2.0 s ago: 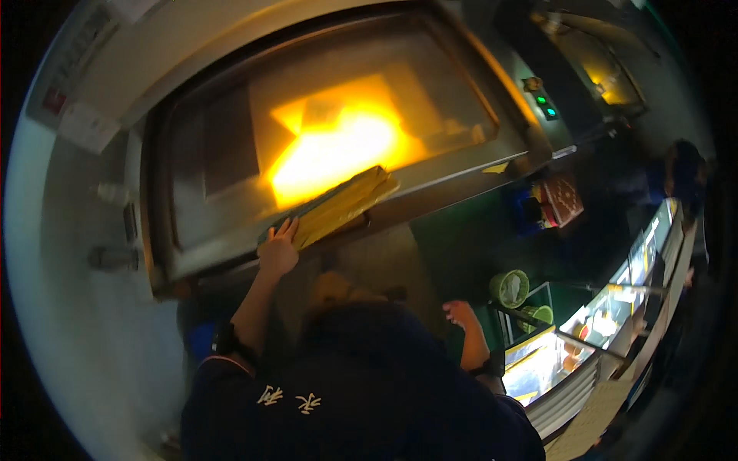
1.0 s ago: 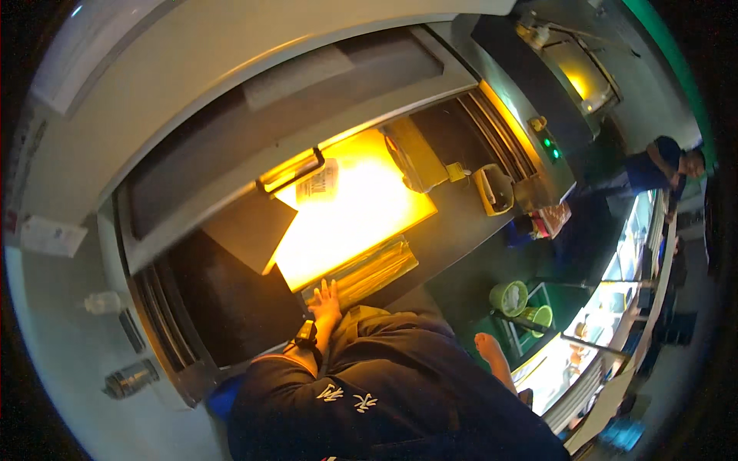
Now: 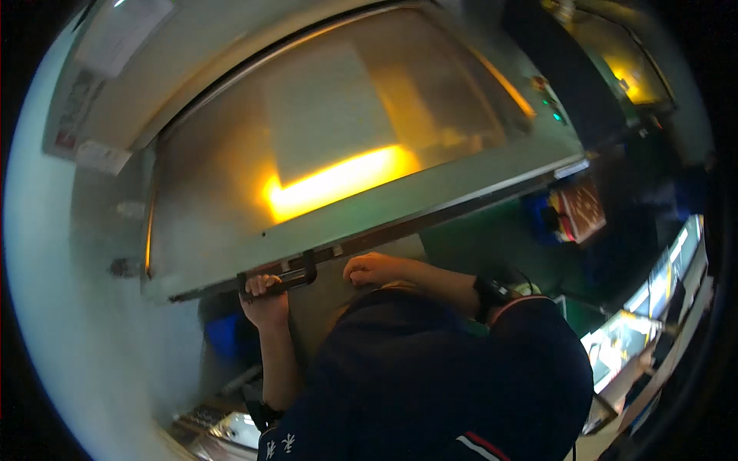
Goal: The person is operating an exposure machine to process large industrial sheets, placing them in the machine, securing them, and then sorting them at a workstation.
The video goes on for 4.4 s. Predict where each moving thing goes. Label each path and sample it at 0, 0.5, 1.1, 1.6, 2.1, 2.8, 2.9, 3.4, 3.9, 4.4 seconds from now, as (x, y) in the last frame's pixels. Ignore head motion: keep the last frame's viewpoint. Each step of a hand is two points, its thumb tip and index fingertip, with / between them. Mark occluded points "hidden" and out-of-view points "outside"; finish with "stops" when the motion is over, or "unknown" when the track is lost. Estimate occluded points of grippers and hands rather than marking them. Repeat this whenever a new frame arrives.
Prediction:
exposure frame lid with central black handle: (334, 144) (256, 114) outside stops
pale patterned sheet: (332, 121) (337, 147) (344, 181) (495, 413) (509, 451) hidden hidden hidden hidden hidden
pale patterned sheet: hidden hidden hidden outside outside outside outside (524, 409) (348, 279) (350, 271)
pale patterned sheet: hidden hidden hidden hidden outside outside outside (524, 433) (526, 300) (493, 262)
left hand: (243, 283)/(249, 293) (129, 268)/(135, 237) (293, 260)/(292, 226) (342, 285)/(353, 255) (384, 338)/(402, 317) (537, 436)/(529, 439) (517, 435)/(516, 430) (453, 377)/(465, 364) (305, 316)/(305, 307) (355, 297)/(332, 274)
right hand: (351, 279)/(350, 279) (366, 136)/(389, 119) (379, 245)/(389, 246) (439, 415)/(435, 411) (453, 422)/(481, 433) outside/(495, 460) (450, 457)/(473, 459) (508, 440)/(514, 432) (576, 328)/(577, 323) (510, 278)/(532, 246)

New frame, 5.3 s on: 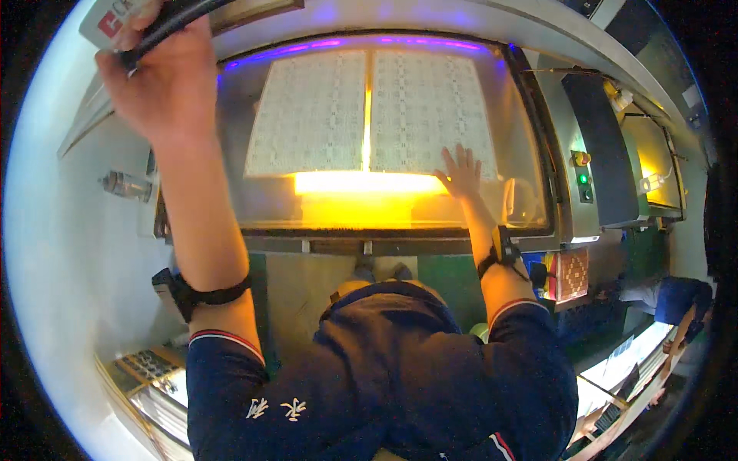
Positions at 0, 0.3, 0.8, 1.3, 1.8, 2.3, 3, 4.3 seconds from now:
yellow squeegee with blue edge: hidden hidden hidden hidden hidden (453, 303) (342, 232) (322, 221)
exposure frame lid with central black handle: (363, 17) (348, 122) (346, 151) (341, 138) stops
left hand: (91, 66)/(113, 57) (191, 232)/(233, 251) (287, 270)/(308, 272) (261, 252)/(257, 252) (321, 205)/(317, 174) (321, 196)/(315, 165) (290, 252)/(298, 214) (266, 236)/(285, 210)
right hand: (436, 173)/(446, 149) (427, 238)/(433, 212) (450, 278)/(451, 265) (409, 255)/(416, 244) (392, 259)/(400, 248) (434, 351)/(435, 350) (408, 244)/(389, 224) (377, 240)/(363, 212)

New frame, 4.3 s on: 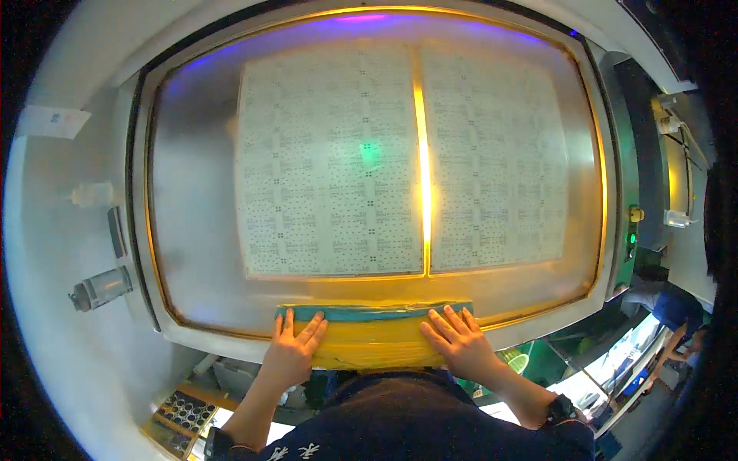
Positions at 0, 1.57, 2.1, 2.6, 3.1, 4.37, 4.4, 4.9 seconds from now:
yellow squeegee with blue edge: (375, 334) (517, 235) (495, 69) (507, 320) (446, 46) (394, 375) (380, 380) (344, 385)
left hand: (307, 352)/(323, 321) (463, 253)/(476, 216) (445, 70)/(464, 47) (441, 348)/(462, 314) (405, 51)/(407, 26) (370, 408)/(362, 392) (366, 416)/(354, 402) (352, 415)/(337, 397)
right hand: (440, 349)/(424, 324) (561, 243)/(554, 222) (550, 92)/(537, 65) (545, 328)/(537, 310) (508, 64)/(487, 36) (607, 244)/(629, 240) (606, 240)/(628, 237) (595, 239)/(610, 231)

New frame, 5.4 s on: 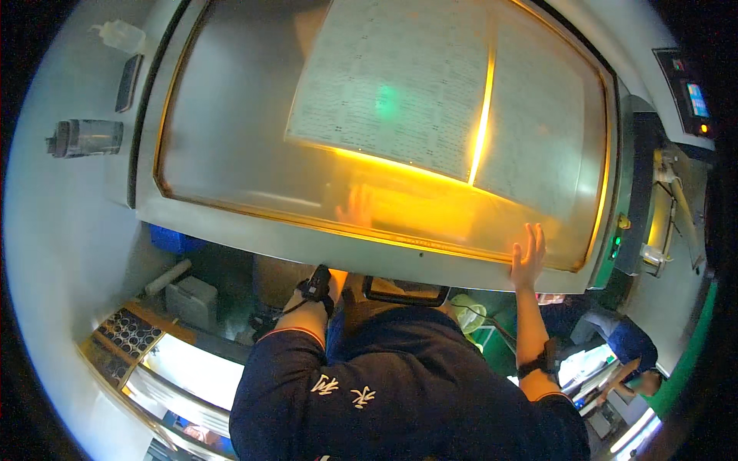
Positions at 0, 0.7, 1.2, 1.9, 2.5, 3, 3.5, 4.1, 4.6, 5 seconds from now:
exposure frame lid with central black handle: (404, 121) (404, 121) (409, 110) (444, 78) hidden hidden hidden hidden hidden hidden
exposure frame lid with offset black handle: hidden hidden hidden hidden (386, 105) (368, 175) (255, 450) outside (539, 342) (539, 342)
dark glossy sheet: hidden hidden hidden hidden (326, 60) (326, 60) (327, 120) (331, 201) (359, 411) (286, 458)
left hand: (361, 225)/(362, 212) (331, 246)/(333, 237) (353, 305)/(358, 301) (293, 334)/(292, 332) (219, 301)/(226, 299) (248, 311)/(253, 282) (132, 394)/(120, 304) (94, 384)/(46, 289) (220, 297)/(201, 202) (324, 444)/(336, 439)
right hand: (516, 244)/(529, 224) (512, 246)/(525, 227) (481, 247)/(488, 233) (452, 168)/(471, 149) (386, 242)/(404, 229) (375, 349)/(396, 352) (334, 224)/(350, 220) (347, 227)/(372, 227) (324, 384)/(325, 378) (291, 415)/(293, 410)

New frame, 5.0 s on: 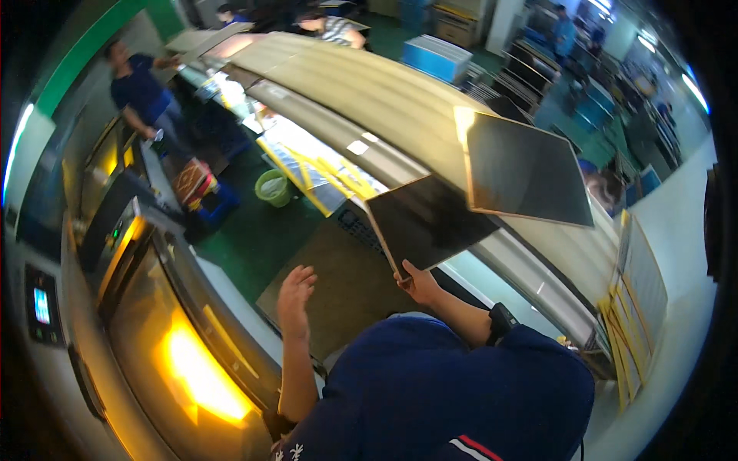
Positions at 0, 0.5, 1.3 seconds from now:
dark glossy sheet: (429, 221) (467, 231) (443, 218)
dark glossy sheet: (525, 169) (527, 179) (187, 361)
left hand: (303, 283)/(300, 268) (467, 218)/(466, 229) (237, 375)/(243, 382)
right hand: (405, 262)/(402, 263) (431, 271)/(419, 274) (348, 311)/(343, 313)

